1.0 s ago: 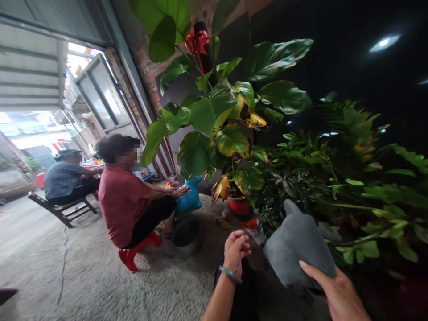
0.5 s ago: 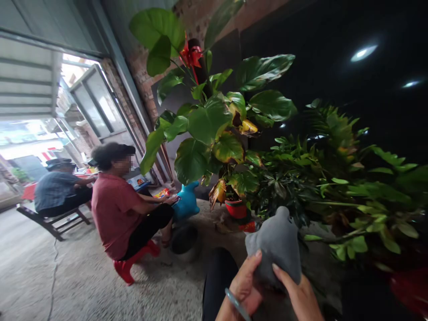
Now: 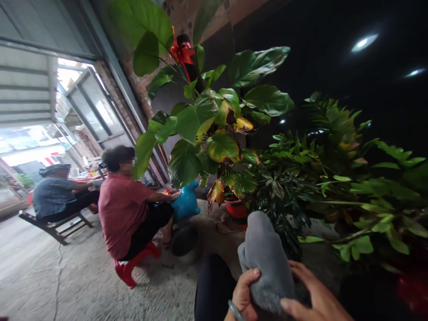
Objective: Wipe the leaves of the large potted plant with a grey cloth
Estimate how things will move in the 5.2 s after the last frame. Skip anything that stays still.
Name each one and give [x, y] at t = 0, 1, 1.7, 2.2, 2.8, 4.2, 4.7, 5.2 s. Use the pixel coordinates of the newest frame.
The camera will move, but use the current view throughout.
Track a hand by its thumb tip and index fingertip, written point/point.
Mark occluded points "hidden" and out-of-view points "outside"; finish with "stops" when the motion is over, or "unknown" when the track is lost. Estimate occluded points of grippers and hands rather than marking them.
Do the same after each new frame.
grey cloth: [267, 261] [288, 261] [281, 254] [287, 260] [275, 254] [324, 212] [329, 210] [330, 228]
left hand: [256, 268]/[268, 272] [272, 250]/[280, 257] [264, 244]/[273, 245] [268, 246]/[275, 246] [262, 245]/[268, 242] [306, 218]/[309, 214] [308, 211]/[311, 206] [307, 228]/[309, 216]
right hand: [286, 286]/[283, 266] [310, 243]/[314, 252] [311, 244]/[319, 255] [313, 246]/[322, 258] [312, 244]/[326, 260] [304, 248]/[304, 260] [305, 253]/[308, 263] [306, 249]/[302, 248]

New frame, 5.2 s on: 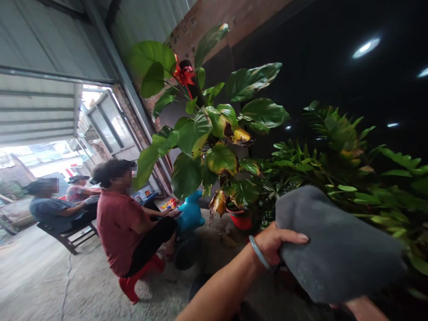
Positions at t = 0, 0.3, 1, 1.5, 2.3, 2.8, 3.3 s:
grey cloth: [332, 244] [300, 268] [300, 260] [303, 274] [258, 212] [274, 266] [286, 281]
left hand: [307, 243]/[310, 230] [290, 260]/[294, 258] [282, 250]/[289, 242] [287, 259]/[291, 251] [247, 214]/[254, 210] [261, 259]/[264, 258] [271, 274]/[277, 269]
right hand: [315, 267]/[311, 266] [319, 278]/[326, 289] [316, 275]/[323, 287] [322, 279]/[328, 286] [310, 267]/[316, 277] [313, 269]/[319, 278] [313, 270]/[320, 279]

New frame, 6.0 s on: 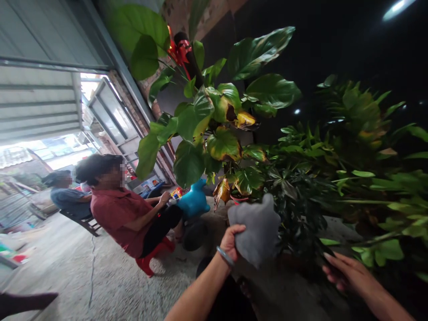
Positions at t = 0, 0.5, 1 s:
grey cloth: [256, 229] [280, 256] hidden
left hand: [246, 229]/[251, 225] [266, 249]/[271, 247] unknown

